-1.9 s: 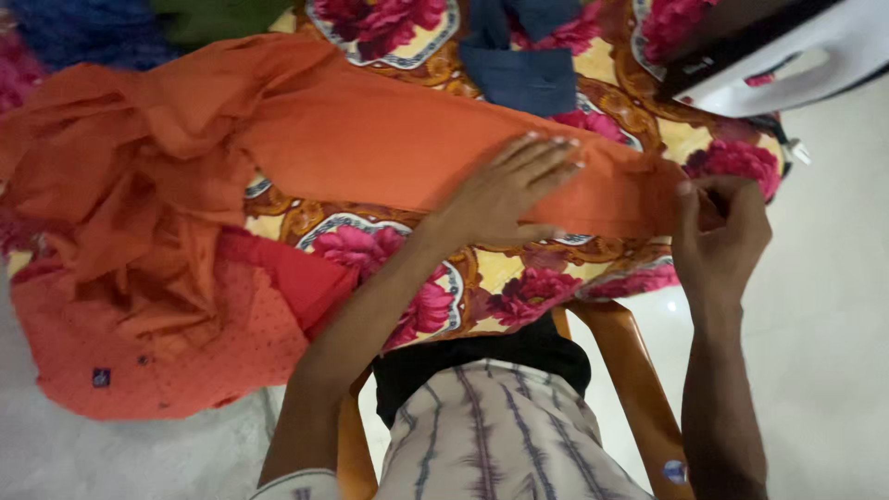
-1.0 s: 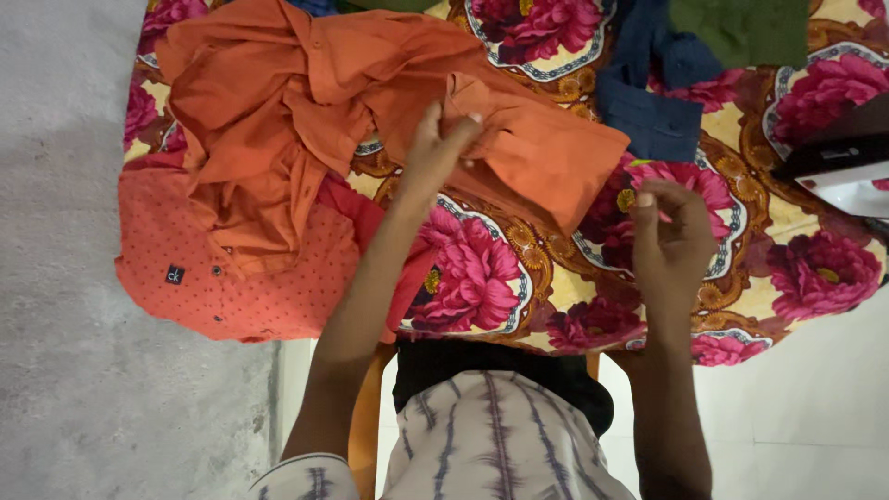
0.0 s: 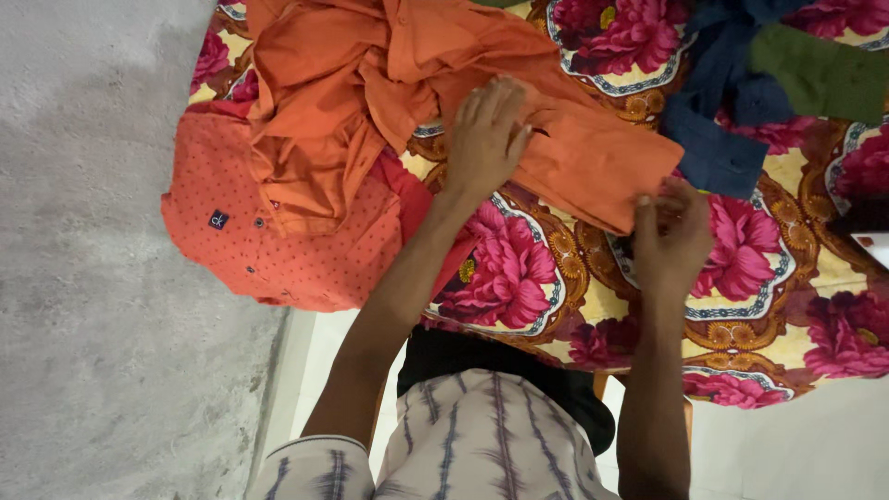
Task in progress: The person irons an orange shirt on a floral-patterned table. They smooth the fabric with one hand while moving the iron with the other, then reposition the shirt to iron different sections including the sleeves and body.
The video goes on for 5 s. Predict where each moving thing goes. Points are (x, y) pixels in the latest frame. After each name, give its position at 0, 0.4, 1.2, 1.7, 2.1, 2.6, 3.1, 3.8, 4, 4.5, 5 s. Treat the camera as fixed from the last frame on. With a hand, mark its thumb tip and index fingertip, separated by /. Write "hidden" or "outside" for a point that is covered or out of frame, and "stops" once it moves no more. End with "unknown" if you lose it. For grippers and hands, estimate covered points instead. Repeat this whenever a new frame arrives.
plain orange shirt: (410, 90) (406, 95) (385, 92) (379, 90) (382, 87) (390, 87) (395, 82) (389, 82) (384, 84) (378, 91) (378, 93)
left hand: (521, 129)/(516, 90) (517, 129)/(516, 104) (514, 87)/(503, 93) (513, 68)/(502, 71) (523, 68)/(516, 52) (595, 174)/(597, 94) (586, 162)/(582, 68) (612, 203)/(630, 111) (612, 231)/(650, 120) (624, 186)/(672, 103) (612, 153)/(622, 126)
right hand: (642, 197)/(667, 182) (687, 222)/(710, 209) (639, 200)/(662, 179) (641, 205)/(659, 183) (645, 204)/(660, 185) (626, 195)/(665, 150) (630, 193)/(668, 149) (666, 186)/(713, 165) (679, 174)/(714, 152) (677, 134)/(688, 109) (652, 142)/(677, 112)

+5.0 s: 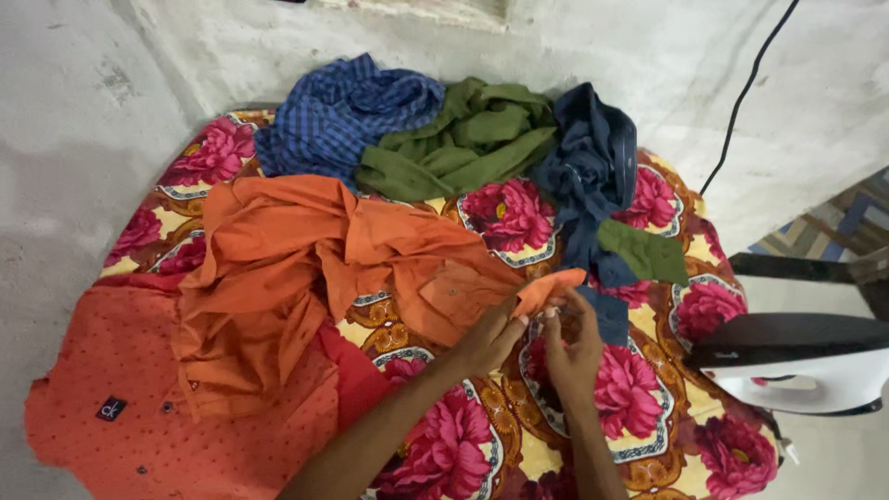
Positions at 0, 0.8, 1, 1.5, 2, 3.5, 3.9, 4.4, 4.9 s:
plain orange shirt: (326, 271) (308, 259) (310, 267) (334, 278) (371, 264) (432, 264) (450, 272) (453, 278) (485, 295)
left hand: (523, 318)/(526, 297) (446, 297)/(437, 288) (445, 295)/(415, 267) (401, 303)/(348, 279) (374, 312)/(370, 307) (413, 258)/(417, 233) (501, 397)/(537, 394) (521, 430)/(532, 414) (446, 409)/(446, 349)
right hand: (551, 311)/(563, 289) (496, 326)/(510, 297) (501, 321)/(509, 299) (489, 298)/(495, 283) (581, 241)/(588, 222) (430, 268)/(456, 220) (498, 279)/(498, 248) (486, 310)/(494, 292) (652, 306)/(641, 291)

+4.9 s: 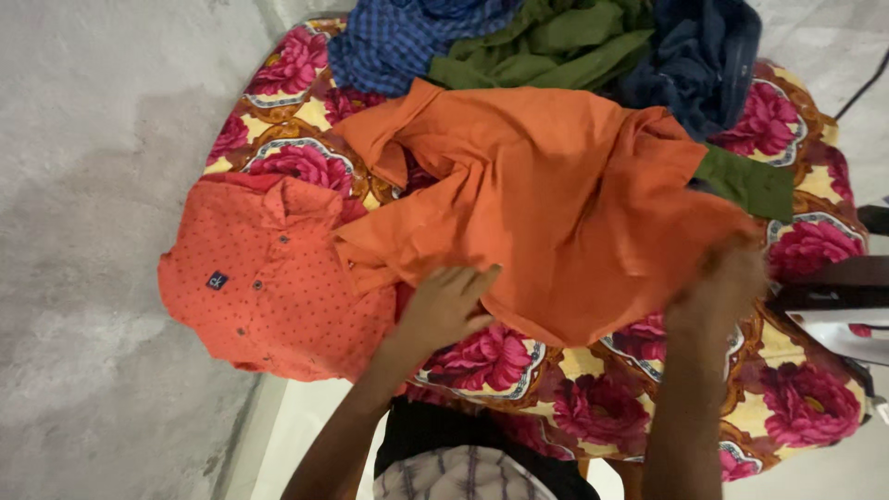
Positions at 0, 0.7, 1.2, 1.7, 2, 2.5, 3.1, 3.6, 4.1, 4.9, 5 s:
plain orange shirt: (542, 215) (565, 257) (571, 254) (559, 234) (561, 268) (554, 259) (542, 247) (557, 242) (559, 231) (550, 216) (550, 217)
left hand: (491, 322)/(497, 266) (466, 392)/(458, 350) (426, 251)/(407, 228) (346, 250)/(346, 257) (344, 308)/(342, 317) (383, 260)/(352, 256) (414, 146)/(375, 126) (355, 78)/(348, 80) unknown
right hand: (733, 239)/(722, 223) (807, 421)/(817, 402) (868, 429)/(840, 374) outside/(859, 361) (867, 440)/(867, 399) (832, 383)/(865, 378) (681, 158)/(698, 137) (810, 130)/(828, 118) (809, 122)/(828, 101) (704, 293)/(731, 259) (693, 323)/(716, 289)

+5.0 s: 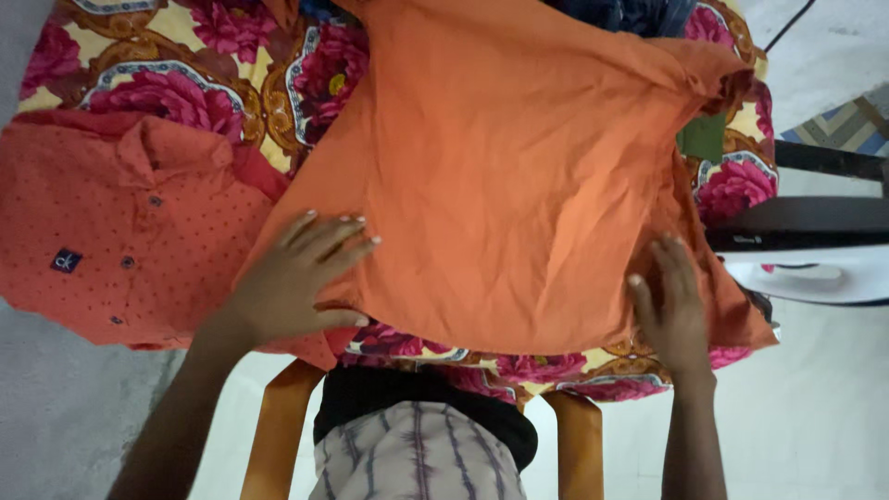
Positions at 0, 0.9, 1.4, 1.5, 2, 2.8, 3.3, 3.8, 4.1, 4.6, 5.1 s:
plain orange shirt: (507, 181) (529, 185) (528, 190) (531, 194) (523, 212) (517, 188) stops
white and black iron: (808, 253) (808, 253) (808, 253) (808, 253) (808, 253) (880, 290) outside outside (822, 332) (613, 335) (519, 296)
left hand: (363, 313)/(373, 236) (339, 310)/(360, 279) (343, 313)/(363, 291) (343, 320)/(363, 297) (398, 376)/(386, 318) (660, 403)/(693, 331) (791, 419)/(828, 318) (781, 489)/(852, 373) (704, 456)/(715, 322) (547, 391)/(563, 320) (433, 318)/(399, 241)
right hand: (633, 278)/(658, 243) (677, 349)/(689, 332) (711, 354)/(708, 343) (710, 362)/(706, 352) (715, 361)/(724, 353) (809, 297)/(830, 289) (820, 320)/(851, 325) (854, 358)/outside (725, 326)/(780, 298) (578, 311)/(571, 267) (512, 313)/(525, 271)

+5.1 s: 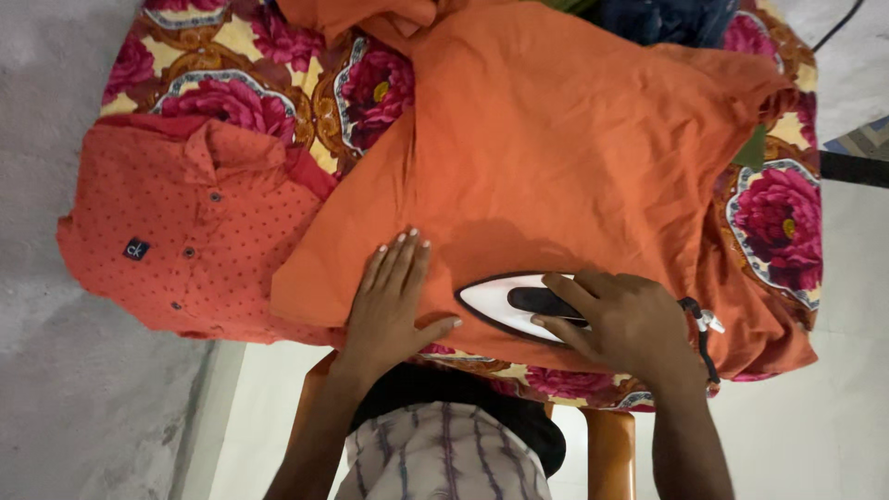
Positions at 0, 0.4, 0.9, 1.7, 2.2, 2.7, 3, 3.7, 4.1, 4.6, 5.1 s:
white and black iron: (545, 308) (505, 274) (487, 206) (478, 278) (471, 212) (510, 222) (560, 285) (576, 178) (601, 223) (649, 327) (666, 263)
left hand: (456, 321)/(423, 241) (454, 326)/(408, 236) (454, 326)/(405, 237) (419, 330)/(360, 242) (414, 307)/(363, 241) (456, 313)/(413, 243) (510, 324)/(483, 240) (512, 325)/(490, 245) (523, 338)/(506, 258) (556, 391)/(583, 330) (543, 389)/(587, 338)
right hand: (538, 320)/(553, 277) (502, 276)/(537, 256) (482, 177)/(520, 179) (480, 271)/(510, 246) (468, 189)/(509, 191) (502, 190)/(542, 189) (554, 256)/(597, 263) (573, 139)/(615, 146) (599, 181)/(641, 188) (645, 293)/(692, 309) (667, 223)/(710, 240)

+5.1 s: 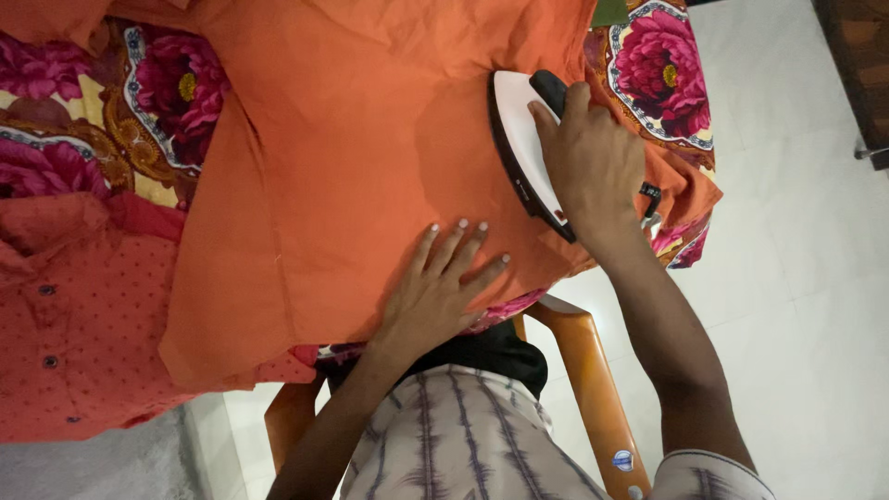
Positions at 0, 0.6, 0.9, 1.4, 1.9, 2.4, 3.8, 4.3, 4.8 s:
white and black iron: (539, 150) (537, 238) (495, 261) (413, 281) (490, 220) (518, 238) (565, 225) (559, 223) (486, 258)
left hand: (485, 316)/(503, 252) (380, 310)/(328, 243) (376, 326)/(322, 246) (385, 335)/(322, 241) (405, 352)/(356, 239) (480, 339)/(480, 236) (482, 336)/(481, 251) (483, 326)/(484, 247) (288, 221)/(243, 158)
right hand: (534, 110)/(578, 111) (540, 247)/(564, 210) (497, 284)/(524, 250) (408, 307)/(451, 275) (483, 213)/(524, 184) (539, 291)/(550, 235) (577, 254)/(596, 217) (581, 262)/(591, 216) (545, 285)/(522, 245)

